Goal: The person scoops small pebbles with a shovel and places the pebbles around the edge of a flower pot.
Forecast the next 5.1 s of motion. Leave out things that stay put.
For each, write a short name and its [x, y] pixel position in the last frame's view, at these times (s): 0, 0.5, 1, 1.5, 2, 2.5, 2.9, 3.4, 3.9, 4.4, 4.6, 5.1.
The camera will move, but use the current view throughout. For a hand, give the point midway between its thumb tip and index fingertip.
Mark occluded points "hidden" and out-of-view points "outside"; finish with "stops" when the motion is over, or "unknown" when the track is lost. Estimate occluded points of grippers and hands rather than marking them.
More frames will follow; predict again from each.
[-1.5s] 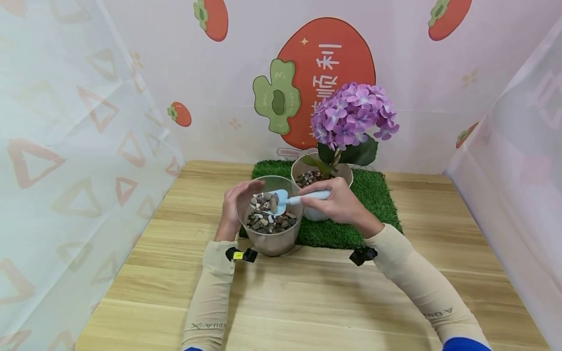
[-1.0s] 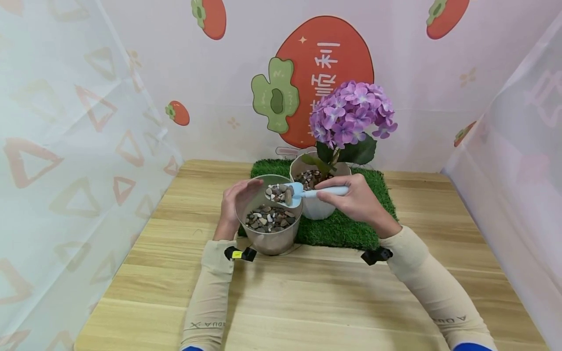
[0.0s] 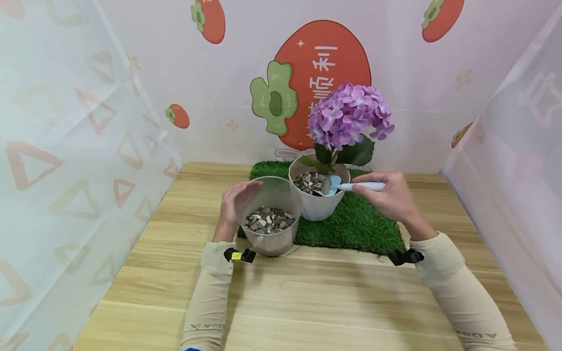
light blue shovel: [342, 186] [359, 182] [352, 175] [348, 170] [349, 168] [356, 172] [354, 176] [339, 176] [316, 177] [297, 189] [292, 197] [289, 203]
scoopful of small pebbles: [317, 183] [335, 181] [334, 177] hidden hidden hidden hidden hidden hidden hidden hidden hidden
right hand: [350, 186] [364, 180] [355, 173] [352, 172] [351, 174] [358, 172] [356, 175] [341, 173] [318, 173] [298, 183] [290, 186] [284, 187]

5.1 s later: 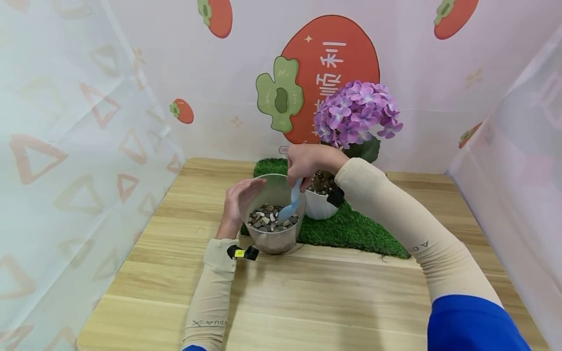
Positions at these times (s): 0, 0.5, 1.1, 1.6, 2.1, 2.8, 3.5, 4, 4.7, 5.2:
light blue shovel: [294, 202] [293, 207] [286, 216] [272, 217] [278, 199] [278, 213] [281, 208] [287, 203] [302, 198] [319, 191]
scoopful of small pebbles: hidden hidden hidden hidden hidden hidden [257, 212] [260, 208] [274, 199] [291, 189]
right hand: [289, 186] [286, 190] [275, 201] [279, 205] [281, 199] [274, 216] [284, 206] [292, 201] [310, 196] [329, 191]

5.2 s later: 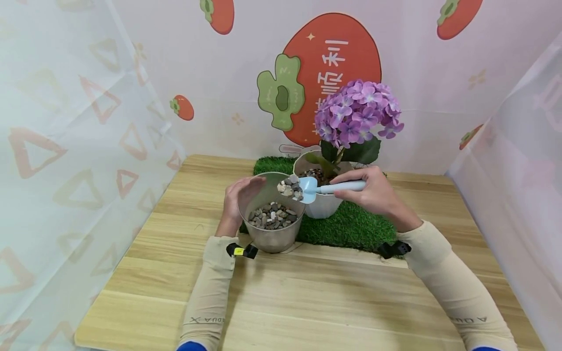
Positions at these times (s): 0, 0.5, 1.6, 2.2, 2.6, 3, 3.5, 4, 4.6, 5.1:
light blue shovel: [319, 190] [335, 184] [329, 179] [324, 175] [328, 177] [331, 178] [336, 176] [338, 170] [318, 172] [299, 181]
scoopful of small pebbles: [291, 188] [306, 180] [309, 175] hidden hidden hidden hidden hidden hidden hidden
right hand: [329, 190] [343, 187] [328, 180] [323, 178] [328, 176] [334, 179] [341, 177] [342, 171] [322, 172] [302, 182]

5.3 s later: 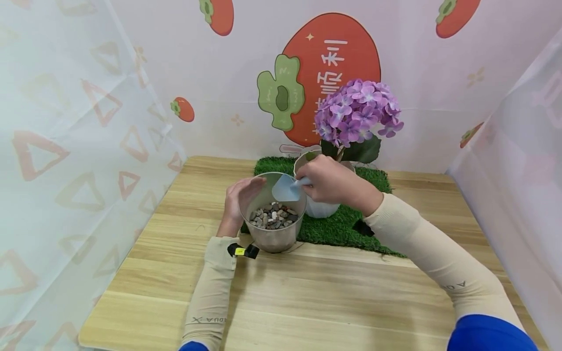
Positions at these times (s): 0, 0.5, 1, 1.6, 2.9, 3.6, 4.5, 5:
light blue shovel: [296, 184] [285, 190] [281, 197] [274, 215] [286, 202] [303, 190] [338, 183] [358, 185]
scoopful of small pebbles: hidden hidden hidden hidden [262, 207] [277, 192] [312, 180] [331, 183]
right hand: [300, 187] [292, 197] [287, 201] [272, 211] [292, 195] [312, 185] [349, 178] [370, 181]

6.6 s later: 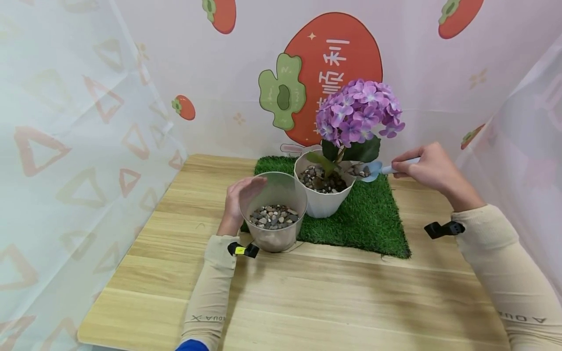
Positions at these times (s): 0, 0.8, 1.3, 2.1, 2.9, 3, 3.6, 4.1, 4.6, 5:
light blue shovel: [383, 170] [380, 167] [374, 169] [356, 176] [323, 176] [319, 178] [296, 189] [291, 195] [285, 211] [286, 217]
right hand: [390, 163] [383, 163] [376, 167] [361, 174] [326, 176] [320, 178] [298, 192] [295, 193] [289, 206] [283, 211]

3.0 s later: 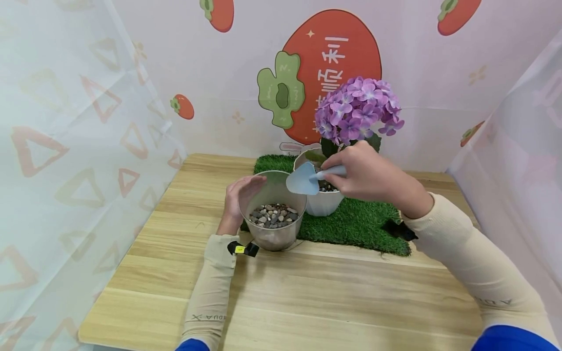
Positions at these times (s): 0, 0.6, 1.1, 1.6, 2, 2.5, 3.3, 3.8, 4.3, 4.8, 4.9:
light blue shovel: [318, 176] [295, 187] [290, 194] [285, 210] [285, 216] [276, 214] [279, 207] [282, 201] [289, 196] [297, 194] [298, 193]
scoopful of small pebbles: hidden hidden hidden hidden hidden hidden [255, 212] [258, 207] [264, 200] [272, 197] [274, 196]
right hand: [319, 177] [298, 191] [294, 192] [289, 204] [282, 210] [280, 213] [278, 199] [287, 193] [297, 188] [305, 186] [307, 186]

